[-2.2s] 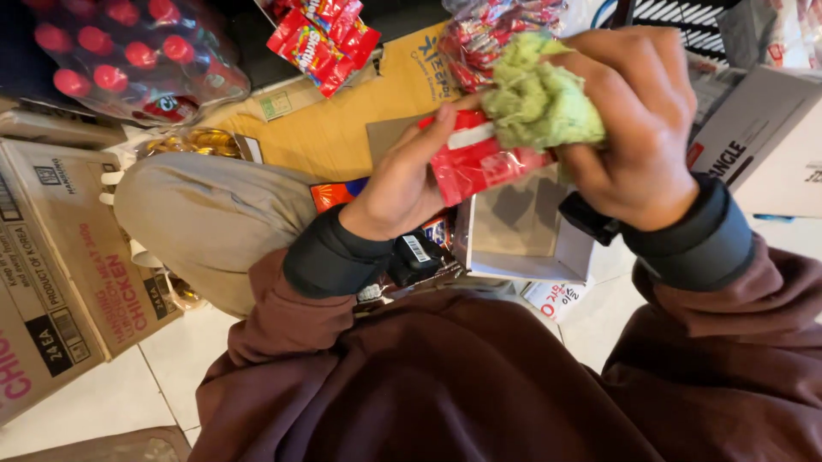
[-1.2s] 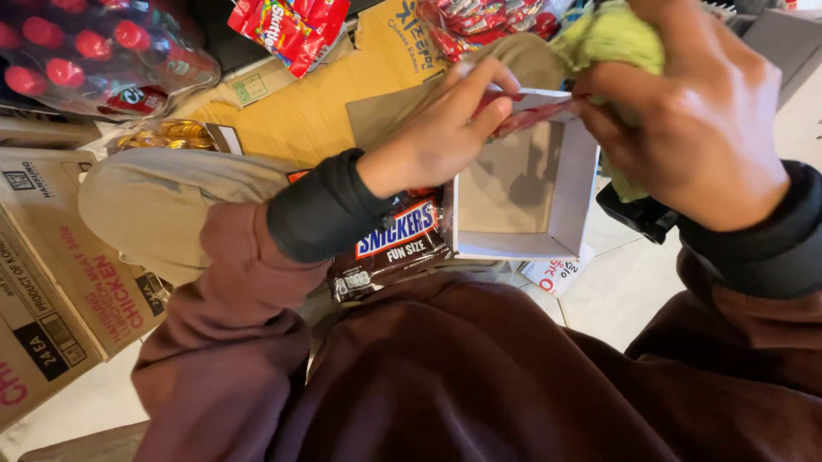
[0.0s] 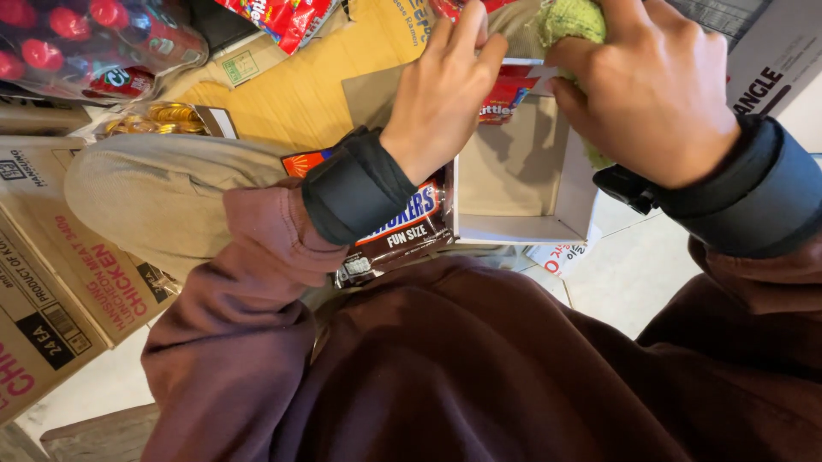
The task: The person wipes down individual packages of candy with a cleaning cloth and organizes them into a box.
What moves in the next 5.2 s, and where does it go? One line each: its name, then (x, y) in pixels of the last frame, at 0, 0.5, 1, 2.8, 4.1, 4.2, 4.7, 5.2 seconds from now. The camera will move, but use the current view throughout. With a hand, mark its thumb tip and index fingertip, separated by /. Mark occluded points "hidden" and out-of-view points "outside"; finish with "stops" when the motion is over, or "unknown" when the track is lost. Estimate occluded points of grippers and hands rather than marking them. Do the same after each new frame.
green cleaning cloth: (574, 45) (557, 65) outside hidden outside outside (236, 107) (239, 186)
white cardboard box: (520, 160) (520, 160) (520, 160) (421, 46) outside stops
red Skittles packet: (507, 96) (340, 7) stops
red Skittles packet: hidden hidden hidden (234, 66) (243, 81) (226, 68) (254, 53) (312, 90)
left hand: (473, 75)/(487, 52) outside outside (196, 13)/outside (229, 66)/(187, 34) (211, 54)/(171, 20) (216, 111)/(204, 40) (239, 192)/(282, 132)
right hand: (555, 88)/(564, 69) (523, 49)/outside outside outside outside outside (280, 135)/(221, 76) (267, 189)/(237, 157)

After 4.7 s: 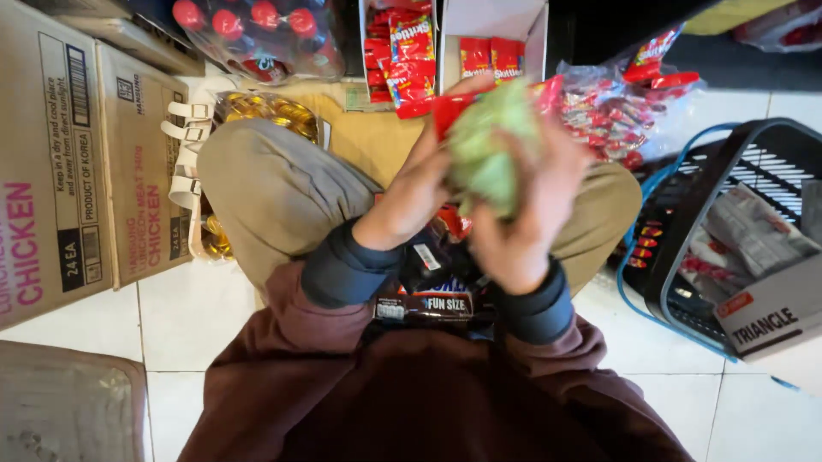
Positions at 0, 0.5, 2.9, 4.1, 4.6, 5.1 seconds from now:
green cleaning cloth: (491, 148) (453, 208) (548, 28) (525, 213) (538, 196) (553, 178)
red Skittles packet: (495, 105) (507, 147) hidden (512, 46) stops
bag of gold chocolate coins: (263, 115) (263, 115) (263, 115) (270, 201) (263, 205) (249, 249)
left hand: (470, 141)/(476, 80) (420, 205)/(473, 173) outside (239, 276)/(227, 261) (239, 270)/(221, 244) (220, 303)/(205, 282)
right hand: (496, 182)/(517, 126) (466, 220)/(483, 190) (535, 47)/outside (535, 186)/(518, 160) unknown

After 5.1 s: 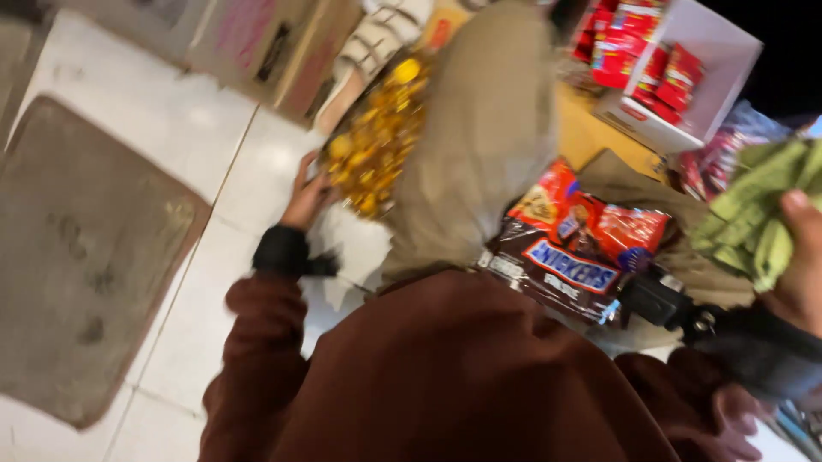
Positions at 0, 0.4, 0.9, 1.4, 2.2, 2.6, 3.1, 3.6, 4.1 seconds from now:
green cleaning cloth: (783, 164) (803, 154) (796, 82) (805, 99) outside outside outside (805, 146) outside
red Skittles packet: (616, 62) (616, 62) (616, 62) (601, 58) (654, 158) (638, 177) (641, 196) (642, 197) (741, 134)
left hand: (328, 177)/(319, 152) (333, 141)/(325, 110) outside (653, 28)/outside outside outside outside (809, 47)/(821, 54) outside

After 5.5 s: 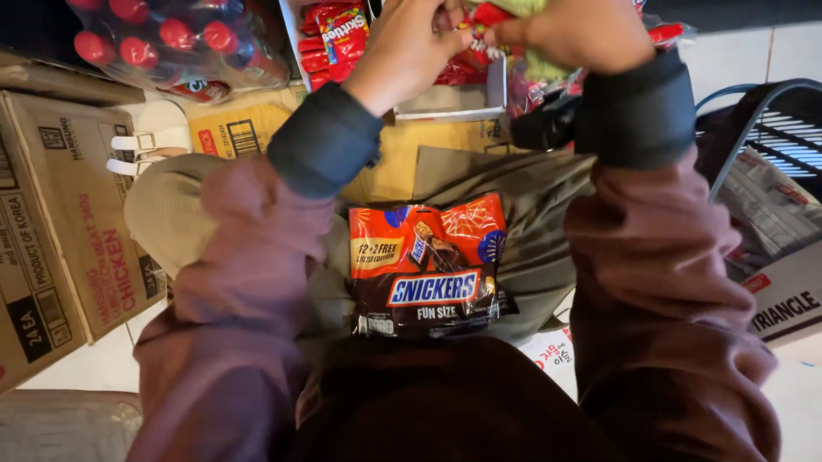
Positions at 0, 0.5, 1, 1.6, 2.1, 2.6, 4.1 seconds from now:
green cleaning cloth: hidden (456, 8) (396, 62) (459, 49) (339, 230) (347, 237) (417, 250)
red Skittles packet: (478, 38) (455, 48) hidden hidden (445, 56) stops
red Skittles packet: (344, 31) (344, 31) (356, 36) (374, 44) (401, 138) (397, 153) (398, 182)
left hand: (471, 42)/(453, 16) (447, 59)/(432, 47) unknown

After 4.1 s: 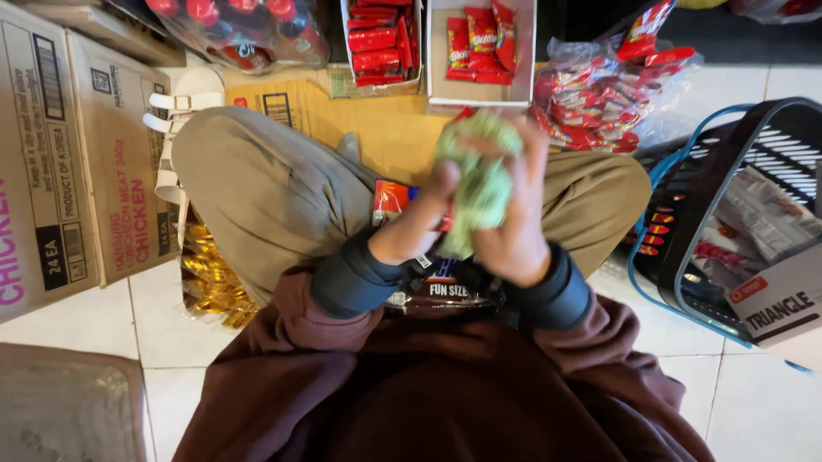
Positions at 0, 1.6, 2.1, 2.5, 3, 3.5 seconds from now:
green cleaning cloth: (480, 173) (536, 52) (408, 60) (410, 74) (552, 37) (446, 107)
red Skittles packet: (460, 122) (482, 45) (482, 45) (482, 45) hidden hidden
red Skittles packet: hidden hidden hidden hidden (461, 52) (446, 25)
left hand: (427, 149)/(475, 123) outside/(427, 4) (386, 49)/(374, 35) (387, 28)/(386, 8) (478, 66)/(500, 50) (393, 54)/(458, 71)
right hand: (451, 199)/(458, 148) (537, 38)/(563, 10) (397, 52)/(388, 28) (403, 64)/(394, 58) (546, 30)/outside (458, 167)/(409, 104)

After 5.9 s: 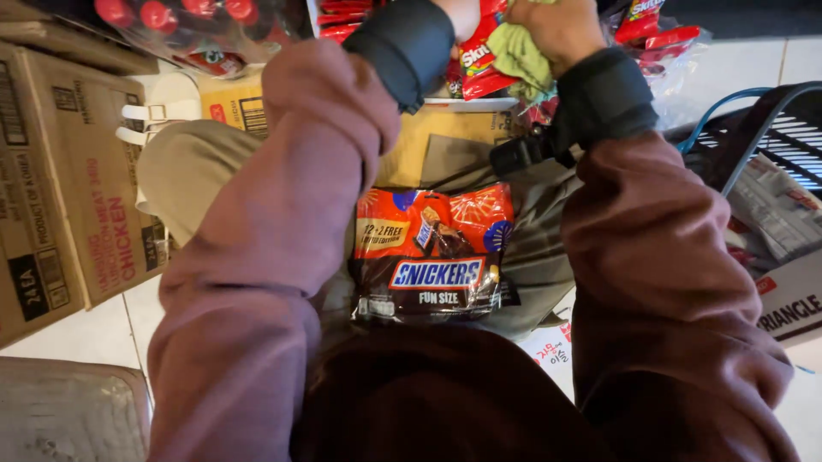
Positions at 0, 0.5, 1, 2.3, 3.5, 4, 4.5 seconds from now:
green cleaning cloth: (520, 54) (487, 82) (422, 61) (432, 86) (386, 308) (369, 290) (472, 226)
red Skittles packet: (483, 58) hidden hidden hidden (386, 231) stops
red Skittles packet: hidden hidden hidden (368, 68) (384, 209) (372, 198) (381, 241)
right hand: (507, 10)/(510, 9) (486, 50)/(498, 45) (409, 28)/(415, 16) (407, 38)/(409, 28) (373, 339)/(352, 326) (377, 310)/(358, 297) (477, 228)/(479, 195)

